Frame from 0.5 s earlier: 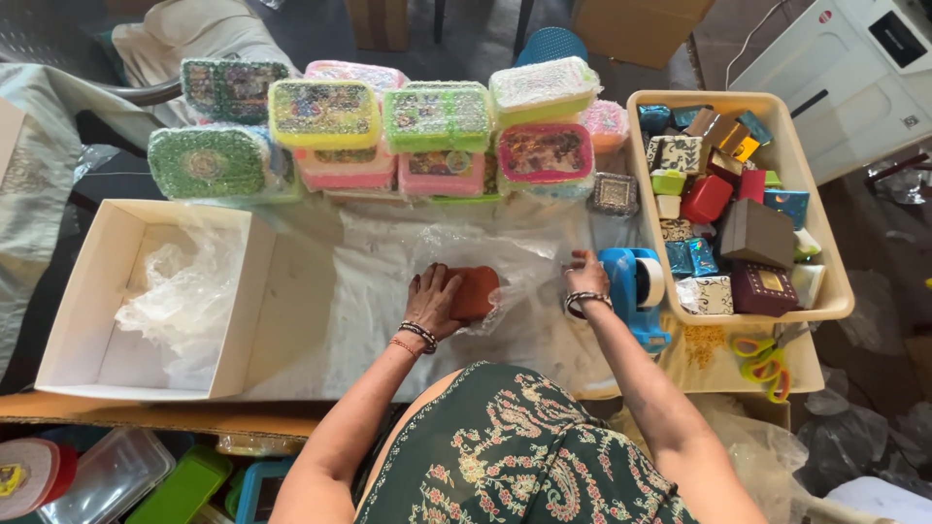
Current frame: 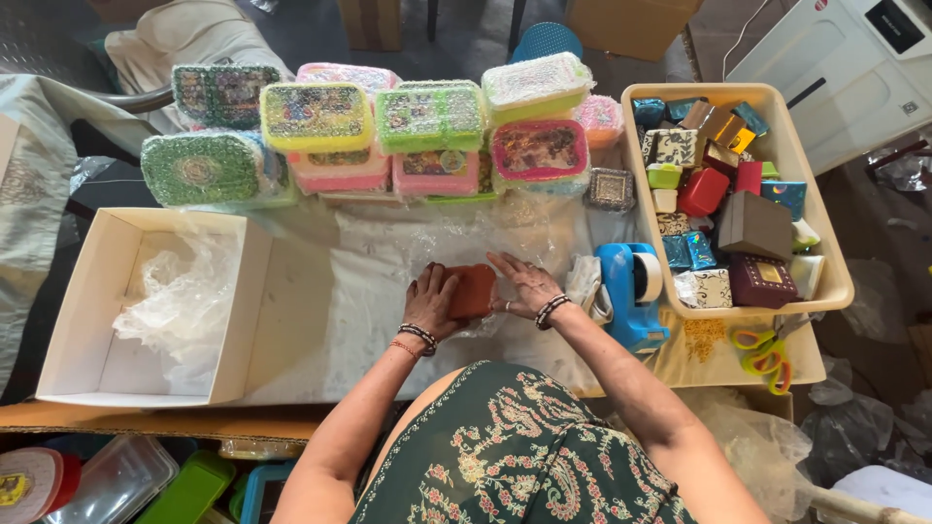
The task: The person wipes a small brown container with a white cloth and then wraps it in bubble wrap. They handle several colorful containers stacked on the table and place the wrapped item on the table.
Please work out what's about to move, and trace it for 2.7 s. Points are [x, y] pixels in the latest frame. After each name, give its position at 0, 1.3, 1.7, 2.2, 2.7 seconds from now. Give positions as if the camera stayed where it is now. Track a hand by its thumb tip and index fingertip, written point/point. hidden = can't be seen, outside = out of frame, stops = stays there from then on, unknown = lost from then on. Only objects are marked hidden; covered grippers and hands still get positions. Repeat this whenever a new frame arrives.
small brown container: [467, 291] [494, 286] stops
left hand: [466, 328]/[456, 276] [504, 347]/[500, 317] [470, 353]/[475, 330] [464, 309]/[469, 307] [489, 311]/[490, 279]
right hand: [494, 305]/[490, 250] [522, 320]/[516, 312] [529, 332]/[530, 328] [492, 317]/[491, 277] [508, 304]/[502, 286]

